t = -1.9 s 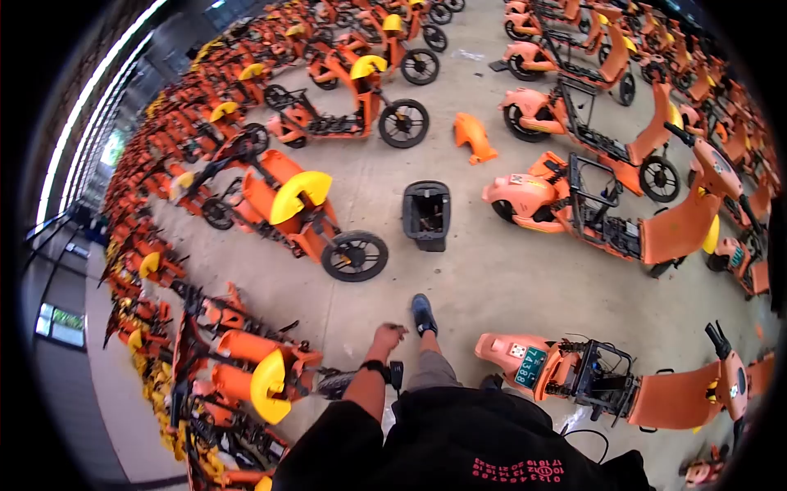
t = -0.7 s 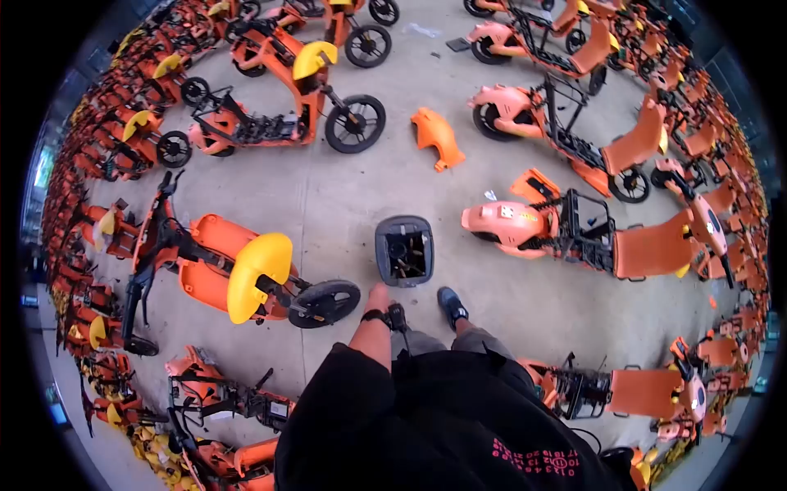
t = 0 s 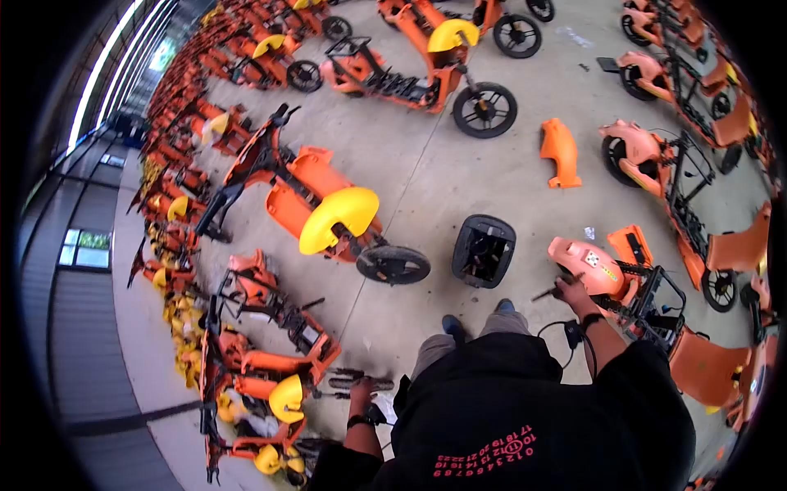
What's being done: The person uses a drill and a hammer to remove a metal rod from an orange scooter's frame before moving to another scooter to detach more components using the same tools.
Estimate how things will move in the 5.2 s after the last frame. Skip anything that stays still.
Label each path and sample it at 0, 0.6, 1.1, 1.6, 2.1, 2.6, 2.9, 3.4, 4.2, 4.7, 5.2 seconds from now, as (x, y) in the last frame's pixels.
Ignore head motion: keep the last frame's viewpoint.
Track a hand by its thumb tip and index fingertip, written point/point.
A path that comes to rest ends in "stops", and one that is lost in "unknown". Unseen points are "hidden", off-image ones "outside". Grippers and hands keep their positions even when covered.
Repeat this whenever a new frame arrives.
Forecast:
metal hammer with dark handle: hidden hidden hidden hidden hidden (578, 473) (578, 473) (578, 473) (578, 473) (575, 470) (551, 482)
short metal rod: (548, 292) (491, 255) hidden hidden hidden hidden hidden hidden hidden hidden hidden
left hand: (372, 377)/(375, 373) (413, 467)/(415, 466) (379, 381)/(382, 380) (383, 286)/(387, 284) (439, 330)/(439, 328) (466, 403)/(465, 402) (490, 435)/(495, 430) (540, 473)/(543, 460) (558, 464)/(551, 462) stops
right hand: (555, 284)/(558, 277) (481, 265)/(490, 249) (571, 318)/(567, 321) (491, 437)/(492, 434) (408, 471)/(407, 466) (378, 486)/(378, 486) (378, 489)/(379, 486) outside outside (581, 461)/(594, 460) (574, 457)/(575, 462)

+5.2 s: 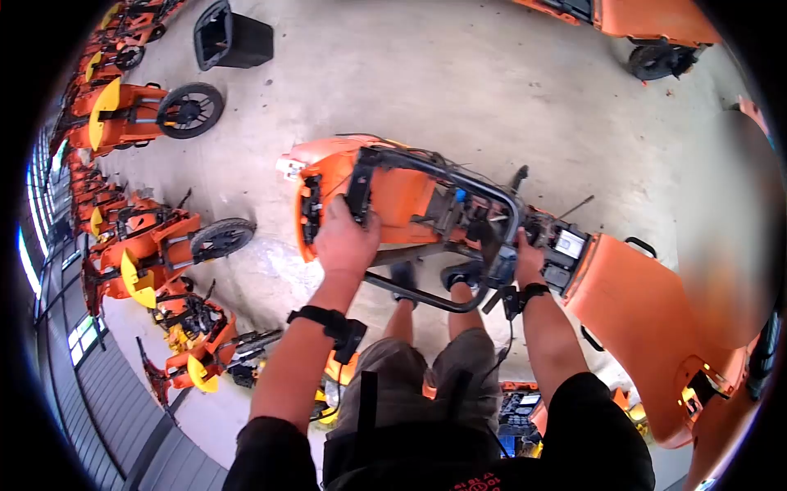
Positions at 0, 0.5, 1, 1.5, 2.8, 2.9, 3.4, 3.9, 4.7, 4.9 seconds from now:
black cordless drill with long bit: (536, 233) (539, 241) (483, 431) (278, 419) hidden hidden hidden (346, 461) (389, 473) outside
metal hammer with dark handle: (502, 292) (516, 298) (443, 460) hidden hidden hidden hidden hidden hidden hidden
left hand: (372, 208)/(343, 203) (372, 212)/(345, 203) (373, 212)/(359, 197) (385, 217)/(387, 207) (379, 420)/(379, 413) (373, 433)/(374, 426) (384, 432)/(383, 424) (357, 455)/(357, 447) (364, 456)/(363, 449) (432, 479)/(429, 473)
right hand: (520, 228)/(537, 241) (525, 242)/(527, 249) (481, 435)/(491, 431) (276, 424)/(290, 425) (222, 390)/(218, 381) (231, 404)/(228, 396) (282, 438)/(280, 432) (353, 463)/(350, 462) (391, 475)/(388, 472) outside

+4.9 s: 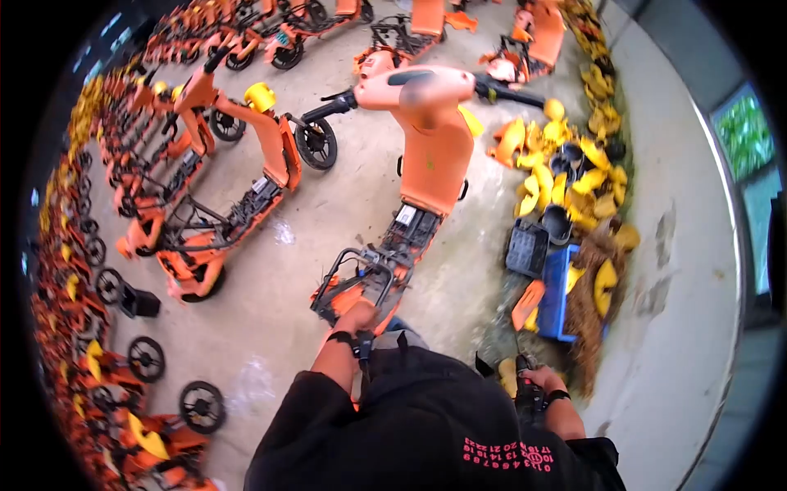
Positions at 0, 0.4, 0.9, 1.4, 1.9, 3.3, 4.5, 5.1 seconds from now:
black cordless drill with long bit: (528, 387) (489, 262) (439, 218) (448, 336) hidden hidden (444, 319) (454, 307)
metal hammer with dark handle: hidden (523, 291) (475, 218) (487, 235) hidden hidden (405, 230) (407, 231)
left hand: (382, 307)/(379, 314) (472, 280)/(467, 250) (449, 247)/(424, 227) (469, 340)/(447, 348) (497, 370)/(501, 371) (516, 390)/(504, 386) (447, 313)/(449, 316) (459, 302)/(458, 305)
right hand: (523, 372)/(529, 377) (487, 250)/(489, 253) (439, 202)/(446, 207) (500, 232)/(499, 230) (526, 272)/(521, 264) (563, 288)/(552, 285) (412, 234)/(410, 230) (415, 237)/(414, 232)

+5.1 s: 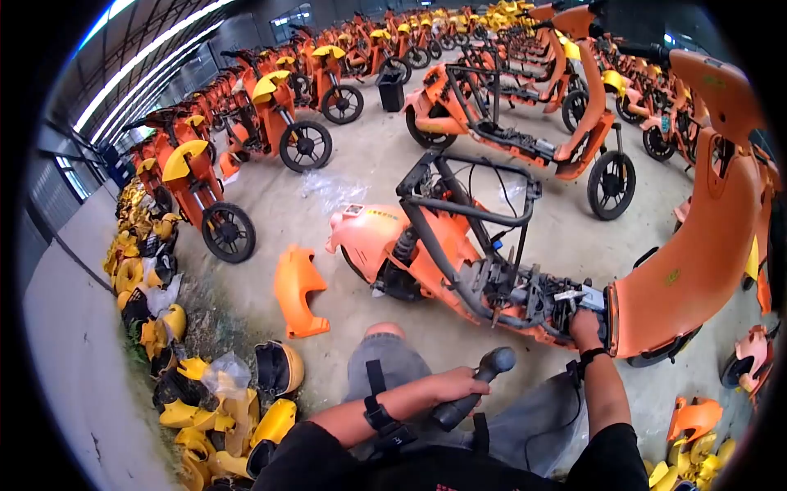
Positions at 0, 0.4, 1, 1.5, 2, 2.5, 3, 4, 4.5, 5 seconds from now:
black cordless drill with long bit: (477, 383) (529, 349) (593, 399) (589, 392) (583, 368) (593, 364) (606, 374) (614, 351) (614, 323) (601, 315)
metal hammer with dark handle: (574, 302) (572, 322) stops
left hand: (491, 388)/(481, 392) (544, 361)/(537, 365) (497, 316)/(483, 314) (498, 312)/(504, 321) (495, 310)/(500, 320) (493, 309)/(500, 319) (494, 309)/(497, 320) (499, 318)/(490, 321) stops
right hand: (570, 314)/(576, 313) (567, 348)/(550, 334) (592, 411)/(592, 384) (593, 406)/(594, 375) (586, 381)/(589, 353) (602, 370)/(600, 346) (624, 364)/(602, 359) (630, 346)/(609, 342) (631, 314)/(611, 317) (621, 300)/(609, 312)

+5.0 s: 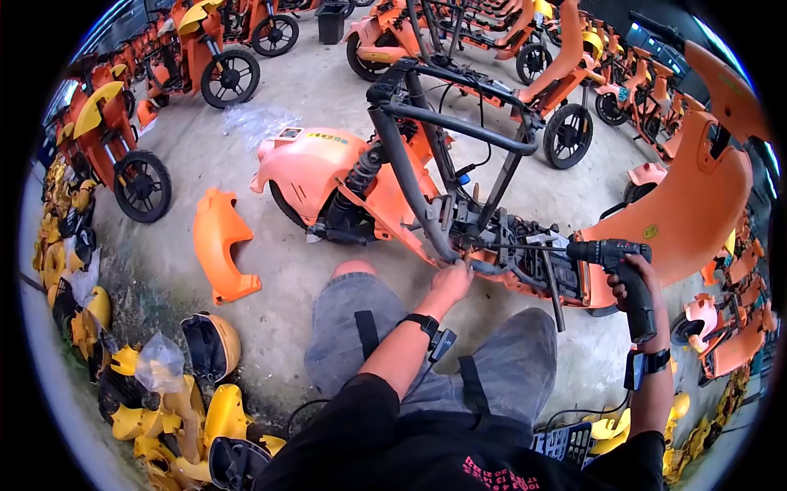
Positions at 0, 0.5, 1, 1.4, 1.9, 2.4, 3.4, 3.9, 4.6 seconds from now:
black cordless drill with long bit: (619, 265) (617, 271) (618, 263) (610, 274) (598, 329) (614, 346) (584, 275) (582, 291) (582, 291)
left hand: (471, 265)/(460, 268) (472, 265)/(461, 268) (472, 266)/(460, 268) (472, 265)/(460, 268) (474, 263)/(476, 270) (455, 262)/(465, 268) (446, 236)/(443, 232) (470, 125)/(459, 109) (470, 127)/(458, 110)
right hand: (633, 251)/(617, 262) (629, 261)/(615, 271) (626, 255)/(613, 261) (615, 274)/(603, 277) (600, 340)/(591, 327) (614, 366)/(608, 339) (567, 300)/(577, 256) (481, 244)/(485, 243) (476, 240)/(481, 244)

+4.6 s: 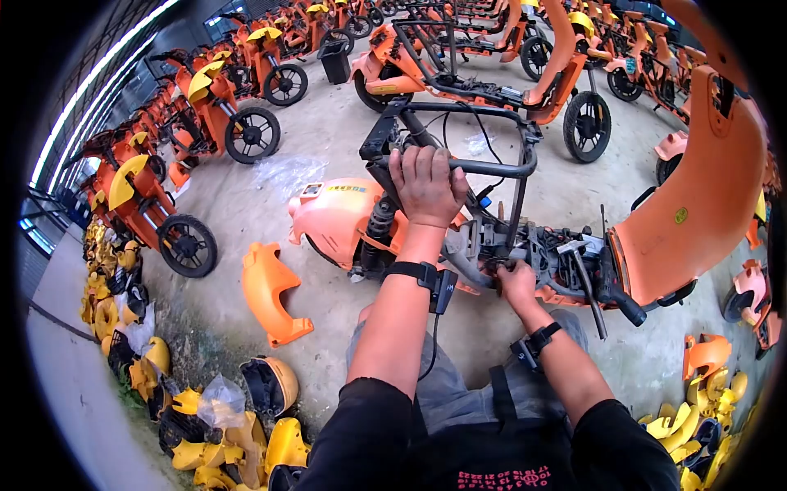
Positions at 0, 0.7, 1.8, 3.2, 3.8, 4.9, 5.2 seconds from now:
left hand: (459, 164)/(445, 149) (462, 217)/(455, 202) (477, 289)/(470, 271) (486, 277)/(492, 270) (485, 280)/(486, 267) (492, 273)/(488, 264) (489, 275)/(487, 267)
right hand: (504, 262)/(509, 264) (488, 112)/(499, 123) (489, 112)/(501, 122) (497, 116)/(502, 126) (493, 118)/(499, 125) stops

